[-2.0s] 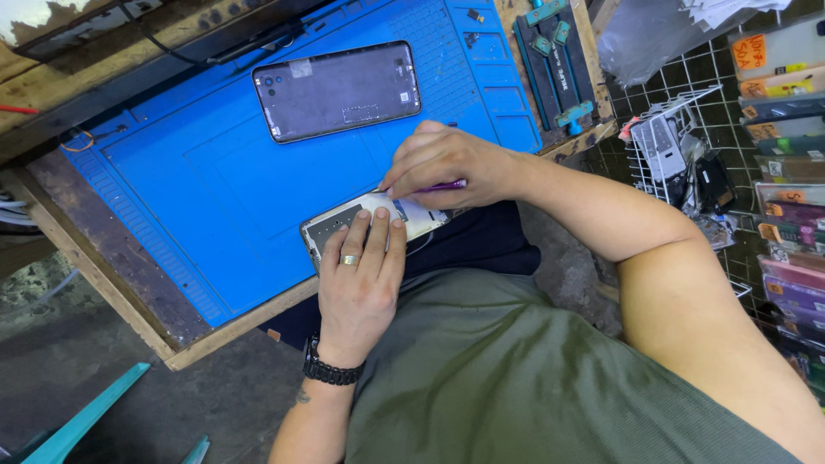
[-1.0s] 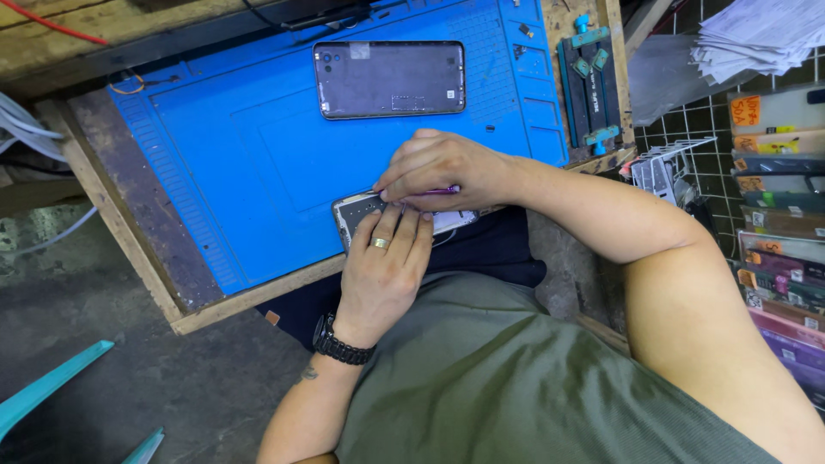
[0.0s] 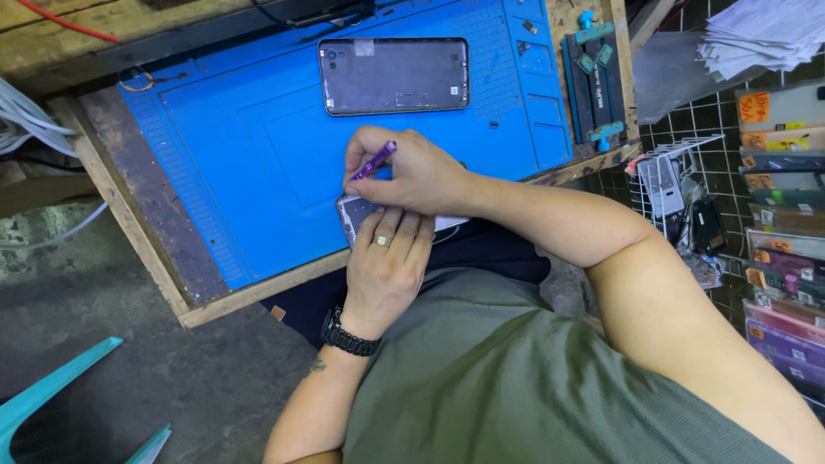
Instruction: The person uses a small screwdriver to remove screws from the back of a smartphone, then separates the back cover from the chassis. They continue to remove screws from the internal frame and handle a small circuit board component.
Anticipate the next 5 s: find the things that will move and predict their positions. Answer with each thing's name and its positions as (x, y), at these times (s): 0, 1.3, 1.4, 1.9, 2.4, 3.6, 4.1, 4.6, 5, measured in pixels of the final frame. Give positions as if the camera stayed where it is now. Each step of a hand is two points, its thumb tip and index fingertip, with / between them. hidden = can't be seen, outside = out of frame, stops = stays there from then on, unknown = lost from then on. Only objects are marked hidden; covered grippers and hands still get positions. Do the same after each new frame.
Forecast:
purple precision screwdriver: (371, 164) (360, 145) (359, 145) (354, 153) (352, 153) (349, 156) (361, 135) (508, 140) (528, 139)
right hand: (352, 189)/(353, 171) (353, 167)/(349, 106) (352, 166)/(347, 105) (350, 178)/(335, 124) (352, 175)/(335, 122) (343, 183)/(325, 131) (352, 157)/(348, 101) (492, 158)/(521, 93) (511, 149)/(564, 87)

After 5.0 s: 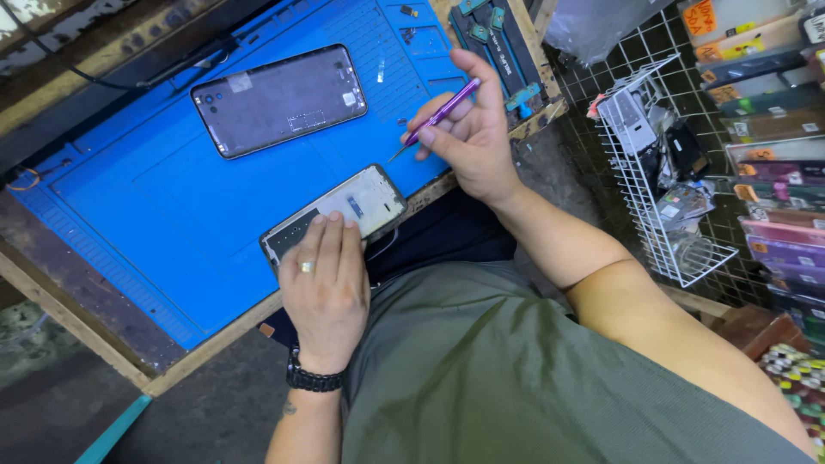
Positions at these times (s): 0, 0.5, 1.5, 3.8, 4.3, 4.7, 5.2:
purple precision screwdriver: (438, 116) (440, 112) (440, 119) (622, 174) (628, 177) (590, 186) (495, 206)
opened smartphone chassis: (333, 222) (331, 205) (325, 222) (597, 160) (617, 163) (637, 166) (428, 159)
left hand: (356, 241)/(350, 221) (343, 217)/(336, 201) (253, 269)/(213, 255) unknown
right hand: (423, 133)/(458, 52) (427, 128)/(459, 53) (425, 133)/(448, 61) (586, 184)/(616, 165) (640, 159)/(619, 159) (661, 174)/(618, 160) (504, 183)/(442, 199)

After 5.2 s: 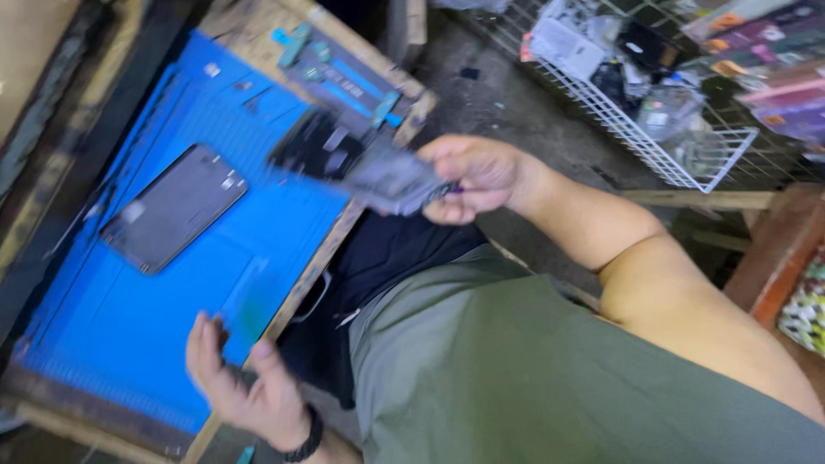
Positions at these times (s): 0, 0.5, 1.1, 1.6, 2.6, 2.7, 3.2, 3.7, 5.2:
purple precision screwdriver: (451, 188) (320, 217) (296, 206) (275, 207) (282, 222) (285, 224) (301, 230) (302, 238) (350, 241)
opened smartphone chassis: (358, 164) (246, 303) (237, 302) (234, 308) (245, 314) stops
left hand: (260, 337)/(208, 325) (231, 339)/(187, 342) (237, 331)/(192, 331) (311, 294)/(271, 283) (330, 292)/(284, 291) (331, 293)/(288, 292) (324, 302)/(294, 296) (306, 289)/(289, 297) (332, 296)/(299, 297)
right hand: (449, 164)/(399, 192) (316, 233)/(292, 229) (300, 224)/(266, 148) (277, 224)/(248, 161) (280, 242)/(252, 190) (281, 240)/(255, 187) (303, 246)/(280, 194) (303, 252)/(282, 205) (353, 246)/(352, 213)

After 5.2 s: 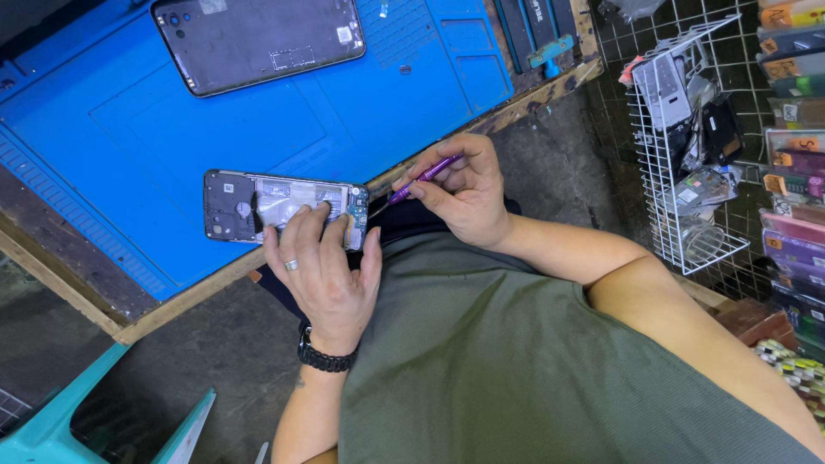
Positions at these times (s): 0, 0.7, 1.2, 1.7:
purple precision screwdriver: (420, 179) (419, 183) (413, 187) (417, 204)
right hand: (418, 187)/(439, 151) (419, 188)/(440, 153) (415, 193)/(436, 165) (410, 205)/(395, 167)

